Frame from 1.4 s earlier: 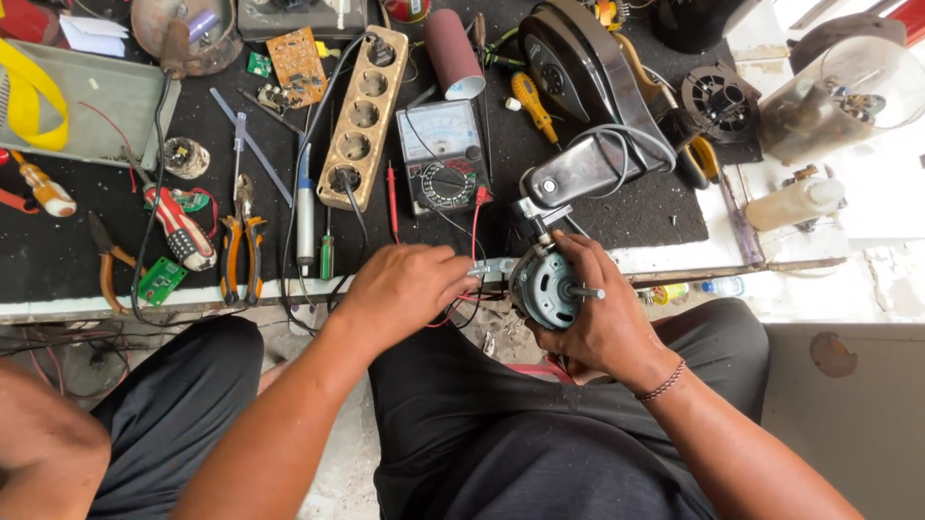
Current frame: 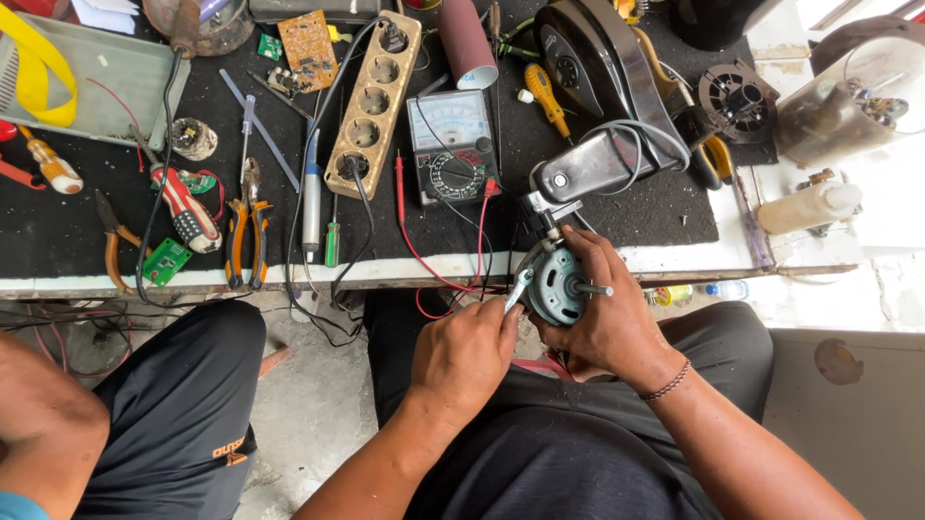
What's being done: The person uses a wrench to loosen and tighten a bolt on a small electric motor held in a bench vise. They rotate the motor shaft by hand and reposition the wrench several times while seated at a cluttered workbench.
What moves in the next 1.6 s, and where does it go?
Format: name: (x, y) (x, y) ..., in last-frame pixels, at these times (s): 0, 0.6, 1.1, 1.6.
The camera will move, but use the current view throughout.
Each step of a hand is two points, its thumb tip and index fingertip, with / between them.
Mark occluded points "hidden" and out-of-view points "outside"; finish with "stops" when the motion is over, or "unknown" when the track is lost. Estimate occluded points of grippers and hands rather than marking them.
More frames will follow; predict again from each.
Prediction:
small silver wrench: (515, 292) (512, 289) (510, 284) (508, 261)
left hand: (519, 314)/(502, 316) (511, 309)/(494, 314) (502, 298)/(493, 300) (485, 261)/(473, 251)

